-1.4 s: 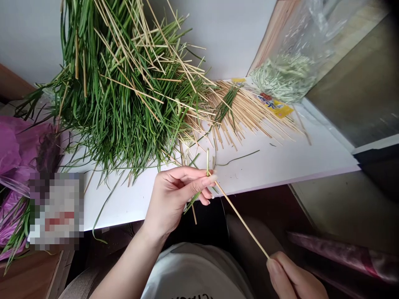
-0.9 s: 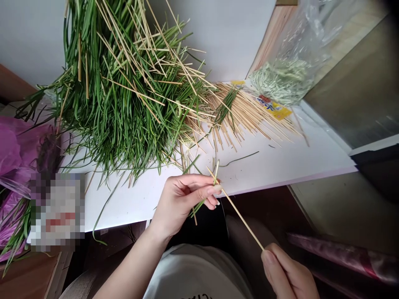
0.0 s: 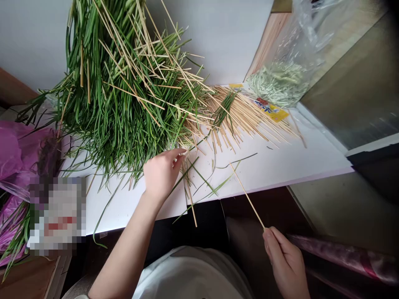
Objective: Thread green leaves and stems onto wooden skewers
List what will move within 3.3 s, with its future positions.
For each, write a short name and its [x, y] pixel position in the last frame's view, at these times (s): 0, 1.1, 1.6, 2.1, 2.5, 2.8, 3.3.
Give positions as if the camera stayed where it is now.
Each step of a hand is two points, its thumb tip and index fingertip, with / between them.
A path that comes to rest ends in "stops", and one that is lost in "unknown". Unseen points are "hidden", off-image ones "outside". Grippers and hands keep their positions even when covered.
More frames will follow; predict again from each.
wooden skewer: [249, 199] hidden outside hidden hidden hidden hidden
purple plastic bag: [24, 170] [24, 170] [24, 170] [24, 170] outside outside outside

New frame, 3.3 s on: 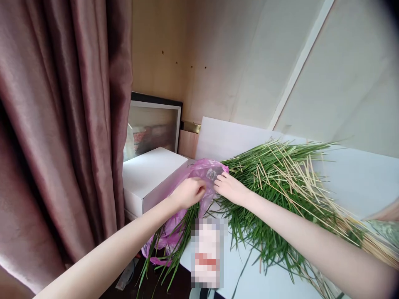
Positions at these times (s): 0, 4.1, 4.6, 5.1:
purple plastic bag: [184, 203] [202, 202] [219, 213] [374, 240]
bunch of green chives: [175, 241] [159, 225] hidden hidden
left hand: [202, 189]/[204, 195] [198, 203]/[188, 207] unknown
right hand: [217, 188]/[218, 189] [230, 173]/[229, 176] [212, 185]/[209, 189] outside

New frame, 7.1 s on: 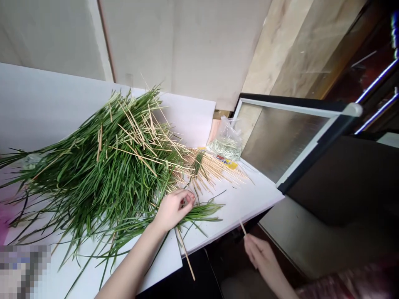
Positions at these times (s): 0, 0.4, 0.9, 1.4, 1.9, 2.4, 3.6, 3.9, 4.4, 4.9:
wooden skewer: [239, 219] [228, 211] [228, 216] [224, 215] [226, 218] [214, 221] [213, 221] [213, 221] [215, 220] [218, 223]
single green chive: hidden hidden hidden hidden hidden [191, 202] [192, 203] [192, 203] [193, 205] [197, 207]
left hand: [192, 200]/[194, 201] [209, 221]/[213, 219] [209, 214]/[209, 217] [205, 215]/[209, 215] [207, 215]/[208, 214] [205, 199]/[204, 197] [205, 197]/[203, 198] [206, 198]/[203, 199] [206, 202]/[206, 203] [209, 206]/[212, 208]
right hand: [245, 233]/[250, 253] [236, 233]/[231, 244] [231, 240]/[231, 257] [231, 241]/[225, 246] [233, 241]/[225, 247] [228, 247]/[216, 245] [228, 246]/[217, 249] [228, 246]/[217, 249] [228, 246]/[217, 248] [232, 250]/[225, 259]

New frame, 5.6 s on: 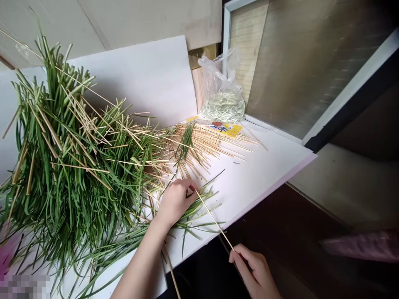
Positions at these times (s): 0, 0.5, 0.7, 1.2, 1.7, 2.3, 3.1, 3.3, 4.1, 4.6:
wooden skewer: [214, 219] [221, 219] [221, 217] [222, 218] [222, 218] [222, 218] [223, 220] [223, 220] [229, 215] [229, 216]
single green chive: [180, 198] [183, 197] [184, 197] [186, 198] [186, 197] [186, 197] [191, 199] [191, 200] hidden hidden
left hand: [195, 193]/[197, 192] [198, 189]/[198, 188] [200, 189]/[199, 189] [201, 190]/[201, 190] [201, 189]/[200, 189] [201, 190]/[201, 191] [205, 194]/[205, 197] [207, 197]/[208, 200] [209, 197]/[209, 193] [201, 200]/[202, 200]
right hand: [235, 252]/[233, 267] [240, 251]/[236, 267] [240, 249]/[237, 266] [240, 249]/[237, 266] [241, 249]/[237, 266] [241, 249]/[236, 266] [242, 251]/[237, 268] [242, 251]/[238, 268] stops

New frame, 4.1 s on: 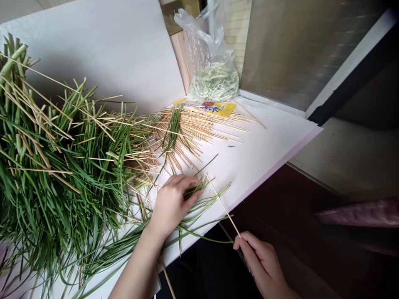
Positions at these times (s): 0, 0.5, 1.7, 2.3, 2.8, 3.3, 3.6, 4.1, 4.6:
wooden skewer: [223, 205] [224, 206] [216, 211] stops
single green chive: hidden [181, 196] [176, 192] stops
left hand: [199, 189]/[200, 184] [191, 193]/[193, 192] [192, 182]/[193, 181] [191, 181]/[192, 179] [191, 182]/[193, 180] stops

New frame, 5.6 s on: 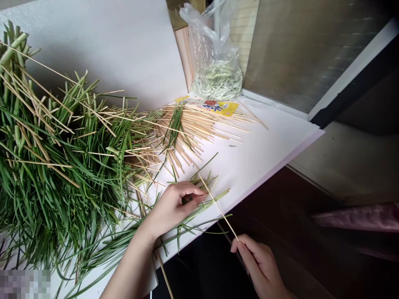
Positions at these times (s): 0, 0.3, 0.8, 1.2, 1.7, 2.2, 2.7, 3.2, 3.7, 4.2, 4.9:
single green chive: hidden hidden [181, 190] [179, 189] [177, 187] [178, 188] [177, 189] [178, 189] [186, 198] hidden hidden
left hand: [205, 196]/[209, 198] [201, 192]/[204, 186] [191, 186]/[192, 180] [192, 183]/[191, 180] [188, 180]/[188, 176] [193, 180]/[194, 177] [193, 179]/[194, 178] [192, 180]/[195, 180] [203, 191]/[208, 193] [194, 193]/[198, 192] [191, 182]/[193, 178]

